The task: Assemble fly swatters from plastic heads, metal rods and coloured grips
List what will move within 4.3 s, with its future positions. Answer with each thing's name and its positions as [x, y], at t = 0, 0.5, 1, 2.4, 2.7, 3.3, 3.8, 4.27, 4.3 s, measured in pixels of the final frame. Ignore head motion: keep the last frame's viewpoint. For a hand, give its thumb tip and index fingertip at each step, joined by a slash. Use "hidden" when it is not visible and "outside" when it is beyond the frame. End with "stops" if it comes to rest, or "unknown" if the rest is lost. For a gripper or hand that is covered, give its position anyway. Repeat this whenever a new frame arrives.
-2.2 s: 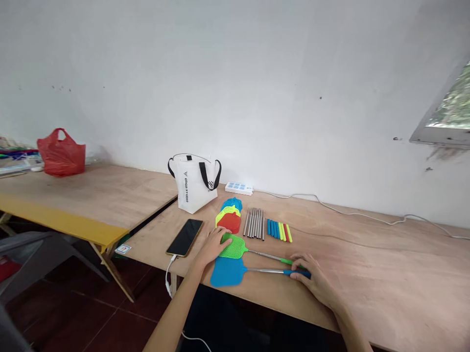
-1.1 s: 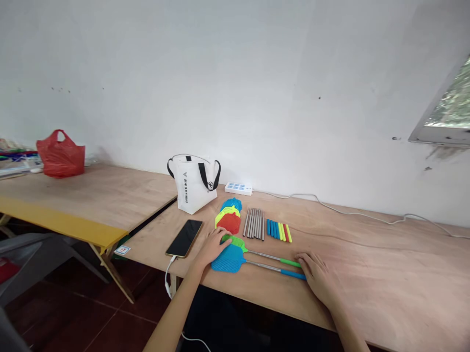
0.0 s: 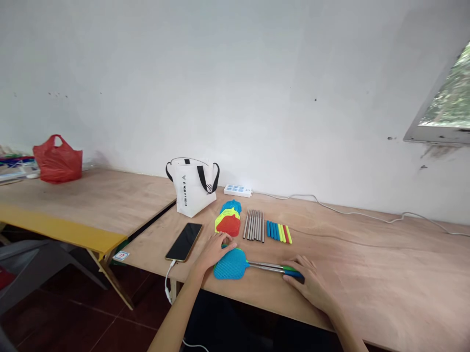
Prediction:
blue fly swatter: [253, 266] [261, 258] [343, 240] [346, 247] stops
green fly swatter: [258, 263] [262, 255] [344, 239] [351, 245] stops
left hand: [236, 243]/[232, 244] [227, 229]/[225, 241] [233, 239]/[231, 244] stops
right hand: [285, 274]/[280, 267] [297, 266]/[294, 265] [360, 254]/[362, 258] [292, 247]/[286, 240] [295, 246]/[289, 240] [292, 246]/[287, 240] [292, 247]/[284, 238] [290, 243]/[286, 239] [290, 242]/[286, 239]

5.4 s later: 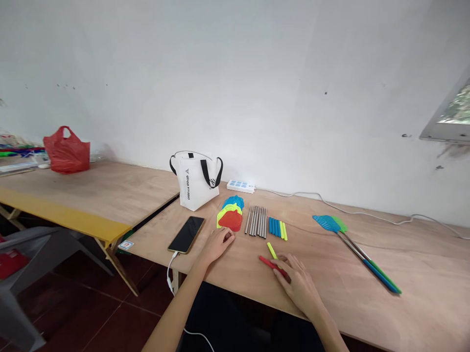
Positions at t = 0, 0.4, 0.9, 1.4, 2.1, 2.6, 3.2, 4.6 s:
red grip: [272, 266] [282, 261] [284, 260] [284, 260] [284, 260] [284, 260] [289, 261] [294, 251]
yellow grip: [273, 253] [283, 258] [285, 256] [285, 256] [285, 256] [285, 256] [286, 254] [301, 251]
metal rod: [248, 220] [248, 220] [248, 220] [249, 219] [250, 218] [250, 236] [262, 264] [261, 261]
metal rod: [250, 220] [250, 220] [250, 220] [252, 220] [253, 219] [252, 236] [266, 263] [261, 252]
left hand: [234, 236]/[232, 241] [242, 242]/[241, 242] [247, 239]/[253, 232] [252, 238]/[257, 238] [259, 237]/[259, 236] [268, 272]/[263, 258] [263, 265]/[267, 264] [232, 225]/[228, 210]
right hand: [277, 269]/[269, 261] [286, 263]/[279, 255] [288, 263]/[280, 255] [289, 262]/[281, 254] [289, 263]/[281, 255] [289, 263]/[281, 256] [293, 263]/[284, 255] [284, 268]/[279, 262]

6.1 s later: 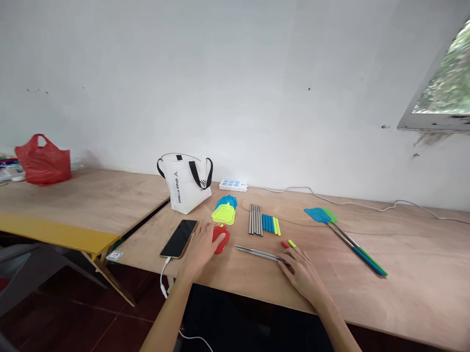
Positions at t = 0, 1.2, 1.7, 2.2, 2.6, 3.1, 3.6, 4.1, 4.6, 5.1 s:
red grip: [286, 245] [287, 254] [284, 255] [284, 256] [285, 256] [286, 254] [275, 262] [269, 265] [270, 261] [269, 259]
yellow grip: [292, 244] [292, 244] [292, 244] [292, 244] [292, 244] [292, 244] [292, 244] [292, 244] [292, 244] [294, 255]
metal rod: [258, 254] [255, 255] [255, 254] [254, 253] [254, 254] [254, 254] [250, 258] [248, 259] stops
metal rod: [259, 251] [253, 253] stops
left hand: [223, 234]/[220, 226] [254, 254]/[251, 255] [254, 254]/[253, 255] [252, 253]/[252, 255] [253, 253]/[251, 254] [254, 252]/[253, 254] [257, 260]/[255, 260] [260, 263]/[257, 262] [258, 258]/[252, 252] [257, 257]/[253, 255]
right hand: [280, 261]/[275, 258] [292, 255]/[287, 252] [289, 258]/[282, 255] [287, 258]/[282, 255] [287, 257]/[284, 257] [286, 257]/[282, 255] [276, 263]/[273, 263] [272, 264]/[263, 262] [272, 261]/[269, 254] [297, 253]/[295, 252]

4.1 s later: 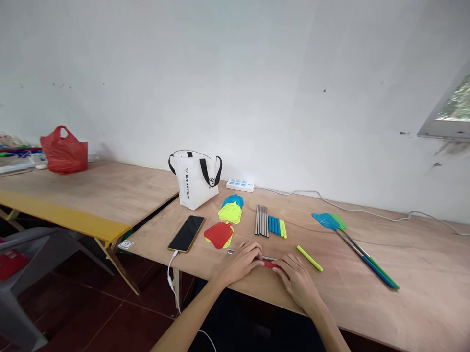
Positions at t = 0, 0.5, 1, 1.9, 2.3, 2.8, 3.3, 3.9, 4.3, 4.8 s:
red grip: [275, 266] [276, 263] [275, 260] [275, 260] [275, 260] [275, 260] [281, 259] [284, 256] [283, 268] [285, 268]
yellow grip: [309, 258] [309, 258] [303, 258] [286, 258] [273, 263] [278, 257] [280, 252] stops
metal rod: [264, 257] [264, 257] [259, 255] [260, 254] [251, 258] [259, 254] [257, 249] stops
red swatter head: [219, 235] [219, 235] [219, 235] [219, 235] [219, 235] [219, 235] [219, 235] [219, 235] [220, 233] [230, 233]
left hand: [265, 264]/[262, 262] [264, 258]/[257, 252] [262, 257]/[258, 255] [261, 257]/[261, 256] [265, 264]/[264, 261] [260, 259]/[260, 258] [254, 255]/[260, 253] [247, 243]/[251, 240] [221, 241]/[214, 227] [228, 237]/[228, 223]
right hand: [278, 265]/[268, 263] [278, 263]/[274, 256] [303, 256]/[301, 255] [289, 260]/[285, 259] [278, 265]/[271, 262] [288, 258]/[279, 251] [286, 260]/[282, 260] [293, 260]/[288, 257] [277, 267]/[274, 262] [280, 265]/[277, 265]

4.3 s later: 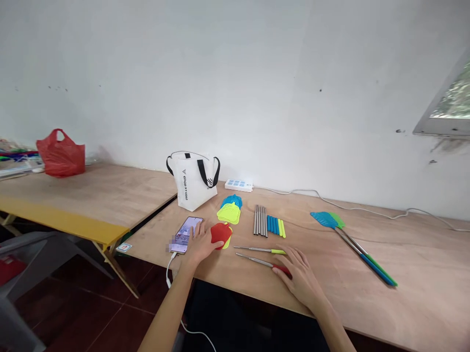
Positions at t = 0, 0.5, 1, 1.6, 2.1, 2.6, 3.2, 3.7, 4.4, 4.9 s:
red grip: [282, 268] [284, 268] [292, 255] [300, 263] [310, 274] [317, 273] [317, 279] stops
metal rod: [256, 260] [259, 259] [272, 243] [274, 243] [275, 255] [277, 264] [273, 265] stops
red swatter head: [220, 234] [229, 234] [241, 231] [241, 232] [245, 239] [249, 255] [242, 257] stops
left hand: [220, 242]/[213, 228] [227, 237]/[227, 224] [238, 221]/[238, 222] [240, 222]/[238, 222] [249, 235]/[249, 231] [262, 246]/[261, 250] [244, 230]/[245, 231] [195, 235]/[184, 223] [196, 231]/[186, 214] [195, 233]/[182, 220]
right hand: [277, 267]/[274, 262] [279, 265]/[276, 265] [293, 260]/[284, 248] [290, 258]/[283, 248] [286, 263]/[279, 252] [283, 267]/[272, 266] [276, 264]/[273, 259] [276, 264]/[272, 261] stops

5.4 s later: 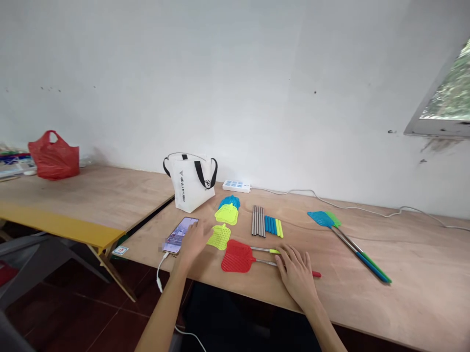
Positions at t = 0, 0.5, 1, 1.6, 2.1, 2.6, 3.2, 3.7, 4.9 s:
yellow grip: [275, 251] [275, 255] [289, 248] [287, 251] [311, 274] [321, 280] [316, 268] [304, 258] [302, 276]
metal rod: [258, 248] [253, 247] [267, 232] [263, 237] [270, 249] [275, 257] [275, 255] [271, 250] [272, 264]
yellow swatter head: [219, 237] [215, 229] [229, 223] [223, 221] [237, 230] [244, 242] [245, 244] [238, 244] [234, 252]
left hand: [210, 230]/[204, 223] [214, 238]/[211, 221] [229, 218]/[230, 216] [224, 216]/[226, 213] [239, 227]/[237, 223] [252, 240]/[249, 235] [253, 240]/[251, 238] [241, 239]/[239, 234] [234, 246]/[236, 237]
right hand: [278, 258]/[275, 249] [282, 256]/[282, 262] [291, 252]/[287, 249] [289, 254]/[284, 250] [281, 260]/[275, 250] [280, 263]/[272, 255] [276, 260]/[272, 250] [281, 257]/[281, 255] [302, 274]/[303, 279]

